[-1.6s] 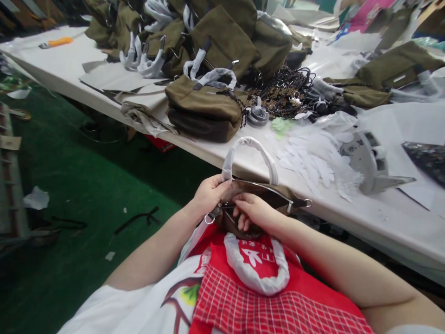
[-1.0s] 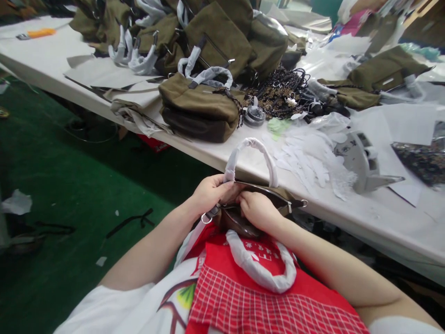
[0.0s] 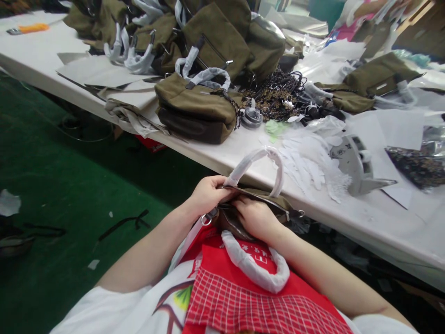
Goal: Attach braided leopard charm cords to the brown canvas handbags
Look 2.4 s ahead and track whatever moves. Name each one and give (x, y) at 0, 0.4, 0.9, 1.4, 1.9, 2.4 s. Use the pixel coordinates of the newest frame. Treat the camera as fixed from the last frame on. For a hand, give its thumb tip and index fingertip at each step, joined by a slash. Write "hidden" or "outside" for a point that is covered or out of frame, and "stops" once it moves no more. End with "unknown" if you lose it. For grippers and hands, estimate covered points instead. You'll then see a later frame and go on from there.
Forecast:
brown canvas handbag with wrapped handles: (254, 213) (248, 207) (250, 204) (246, 205) (245, 207) (246, 199)
small light green tag: hidden hidden hidden (272, 144) (275, 142) (280, 141)
left hand: (237, 191)/(238, 187) (232, 179)/(234, 176) stops
right hand: (237, 211)/(234, 210) (246, 200)/(243, 204) (275, 140)/(272, 141) (270, 144)/(270, 140) (265, 147)/(271, 151) (291, 129)/(294, 132)

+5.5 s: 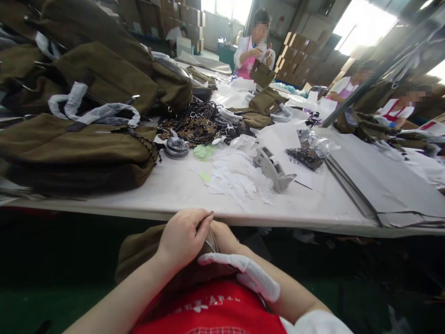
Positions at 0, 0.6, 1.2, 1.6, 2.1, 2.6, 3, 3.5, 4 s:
brown canvas handbag with wrapped handles: (177, 260) (187, 243) (175, 255) (170, 267) (177, 267) (172, 270) (172, 271) stops
left hand: (211, 217)/(209, 223) (212, 209)/(210, 215) (209, 225)/(211, 229) (205, 233)/(208, 233) (203, 229)/(206, 229) (188, 222)/(195, 230) (184, 223)/(193, 231) (181, 226)/(191, 232) (174, 227)/(178, 237)
right hand: (208, 227)/(205, 231) (270, 212)/(268, 214) (300, 224)/(301, 229) (252, 218)/(257, 226) (208, 221)/(204, 225) (205, 229)/(205, 238) (205, 230)/(205, 240) (201, 232)/(201, 241) (182, 236)/(186, 246)

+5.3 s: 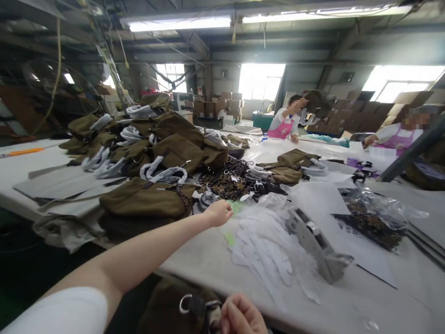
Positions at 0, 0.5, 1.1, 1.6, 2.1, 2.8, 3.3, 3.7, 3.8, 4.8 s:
brown canvas handbag with wrapped handles: (186, 308) (195, 308) (206, 308) outside outside outside outside outside outside outside
coiled dark shoulder strap: hidden (278, 188) (263, 185) (204, 261) (184, 266) stops
left hand: (232, 213)/(230, 215) (276, 191)/(277, 183) (256, 196)/(259, 194) (209, 277)/(214, 257) (175, 285)/(172, 270) (178, 291)/(183, 278) (175, 279)/(183, 285) (187, 282)/(184, 280) (189, 281)/(185, 279) (183, 307)/(187, 302)

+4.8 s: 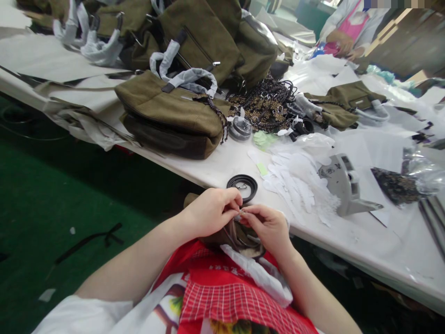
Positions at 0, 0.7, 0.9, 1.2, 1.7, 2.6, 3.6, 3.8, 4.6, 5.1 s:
brown canvas handbag with wrapped handles: (229, 232) (230, 232) (229, 231) (228, 232) (227, 233) (223, 226) (216, 236) (216, 236) (213, 209) (211, 210)
coiled dark shoulder strap: (242, 187) (242, 187) (242, 187) (242, 187) (242, 187) (251, 180) hidden hidden hidden hidden
left hand: (236, 211)/(240, 209) (238, 213)/(241, 211) (239, 213)/(239, 212) (233, 210)/(236, 213) (233, 211)/(239, 207) (209, 246)/(217, 242) (206, 253)/(218, 264) (202, 252)/(211, 259) (206, 204)/(198, 179) (219, 222)/(229, 201)
right hand: (243, 215)/(240, 215) (243, 214)/(235, 214) (243, 211)/(238, 218) (241, 210)/(242, 222) (240, 207)/(242, 219) (257, 200)/(253, 194) (217, 236)/(230, 245) unknown

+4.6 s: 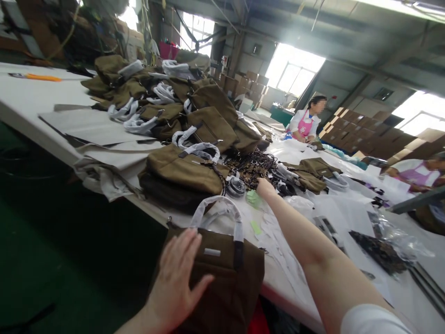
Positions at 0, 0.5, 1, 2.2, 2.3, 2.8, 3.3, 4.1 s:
brown canvas handbag with wrapped handles: (212, 276) (209, 278) (218, 282) (218, 282) (218, 282) (216, 288) (212, 283) (207, 289)
braided leopard charm cord with ring: hidden (263, 199) (263, 313) (265, 315) (263, 311) (261, 299) (254, 264) (251, 261)
left hand: (204, 269)/(201, 239) (216, 296)/(229, 266) (257, 316)/(265, 305) (254, 314)/(260, 310) (255, 307)/(259, 308) (247, 257)/(245, 246) (252, 241)/(245, 239) (254, 242)/(243, 248)
right hand: (253, 186)/(256, 183) (265, 192)/(265, 200) (258, 299)/(264, 320) (271, 304)/(266, 313) (270, 306)/(266, 317) (266, 281)/(264, 295) (256, 253)/(254, 258) (246, 268)/(245, 281)

